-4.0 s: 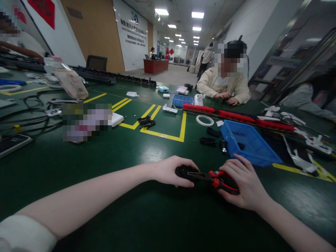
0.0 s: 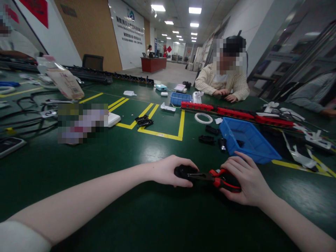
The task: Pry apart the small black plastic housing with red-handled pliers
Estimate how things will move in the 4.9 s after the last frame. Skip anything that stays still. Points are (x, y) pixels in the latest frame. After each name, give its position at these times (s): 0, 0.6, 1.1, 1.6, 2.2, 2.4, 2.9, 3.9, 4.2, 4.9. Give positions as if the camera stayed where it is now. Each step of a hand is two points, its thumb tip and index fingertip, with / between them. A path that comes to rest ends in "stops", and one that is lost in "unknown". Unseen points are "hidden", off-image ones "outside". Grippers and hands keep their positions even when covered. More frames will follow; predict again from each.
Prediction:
red-handled needle-nose pliers: (216, 178) (214, 179) (215, 177) (214, 178) (214, 179) (214, 180) (215, 178) (214, 180) (210, 182) (201, 189)
small black plastic housing: (184, 172) (184, 172) (184, 171) (184, 172) (184, 173) (185, 173) (184, 172) (185, 174) (181, 178) (171, 178)
left hand: (193, 188)/(200, 174) (192, 189)/(200, 174) (194, 188)/(201, 173) (193, 189)/(200, 174) (194, 191)/(200, 175) (192, 190)/(200, 175) (191, 189)/(199, 174) (190, 191)/(199, 176) (184, 193)/(195, 178) (174, 194)/(187, 177)

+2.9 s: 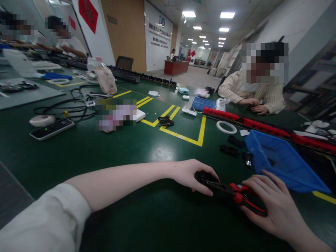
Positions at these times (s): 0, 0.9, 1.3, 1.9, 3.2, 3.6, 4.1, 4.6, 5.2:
red-handled needle-nose pliers: (236, 194) (236, 196) (231, 197) (221, 201) (234, 197) (232, 196) (234, 205) (233, 199) (229, 197)
small black plastic housing: (205, 179) (205, 181) (201, 184) (191, 182) (194, 167) (194, 170) (195, 172) stops
left hand: (213, 198)/(221, 185) (211, 201)/(221, 187) (204, 201)/(216, 188) (194, 199)/(208, 185) (201, 177)/(209, 166) (200, 181)/(211, 170) (200, 184)/(211, 173) (203, 185)/(210, 170) (201, 182)/(209, 170)

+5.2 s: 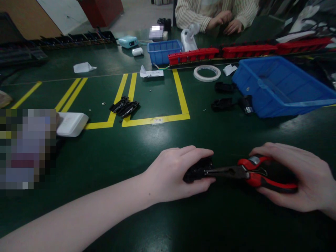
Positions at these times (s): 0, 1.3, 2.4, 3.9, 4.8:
left hand: (213, 183)/(215, 155) (213, 184)/(216, 159) stops

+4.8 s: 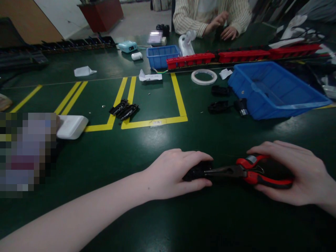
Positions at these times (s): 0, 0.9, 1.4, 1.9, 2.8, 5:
red-handled needle-nose pliers: (247, 172) (245, 173) (246, 174) (248, 175) (246, 171) (240, 170)

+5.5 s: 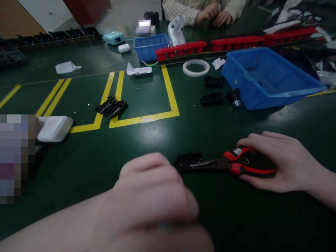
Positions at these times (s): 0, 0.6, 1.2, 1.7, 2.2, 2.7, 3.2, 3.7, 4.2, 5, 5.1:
red-handled needle-nose pliers: (232, 163) (235, 162) (234, 162) (237, 159) (241, 161) (243, 162) (243, 163) (243, 163) (241, 163) (243, 168) (244, 167)
left hand: (176, 223)/(188, 228) (196, 175)/(201, 142) (196, 173)/(199, 142) (195, 173)/(199, 142) (199, 175)/(198, 142) (201, 178)/(193, 158) (199, 177)/(192, 159) (199, 177)/(192, 159) (199, 177)/(191, 161) (200, 182)/(186, 164) (201, 181)/(185, 165)
right hand: (241, 169)/(238, 147) (243, 168)/(241, 147) (242, 168)/(239, 146) (244, 169)/(242, 146) (247, 170)/(239, 145) (248, 172)/(239, 146) (249, 174)/(239, 147) (248, 173)/(240, 149) (247, 172)/(240, 148) (252, 178)/(247, 151) (253, 177)/(248, 150)

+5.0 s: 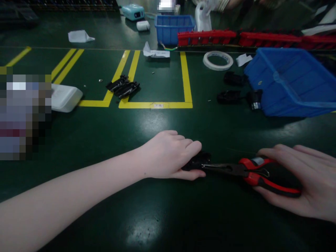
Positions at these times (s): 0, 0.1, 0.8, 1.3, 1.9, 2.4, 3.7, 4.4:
right hand: (257, 182)/(258, 155) (258, 182)/(259, 155) (251, 181)/(252, 155) (255, 177)/(255, 152) stops

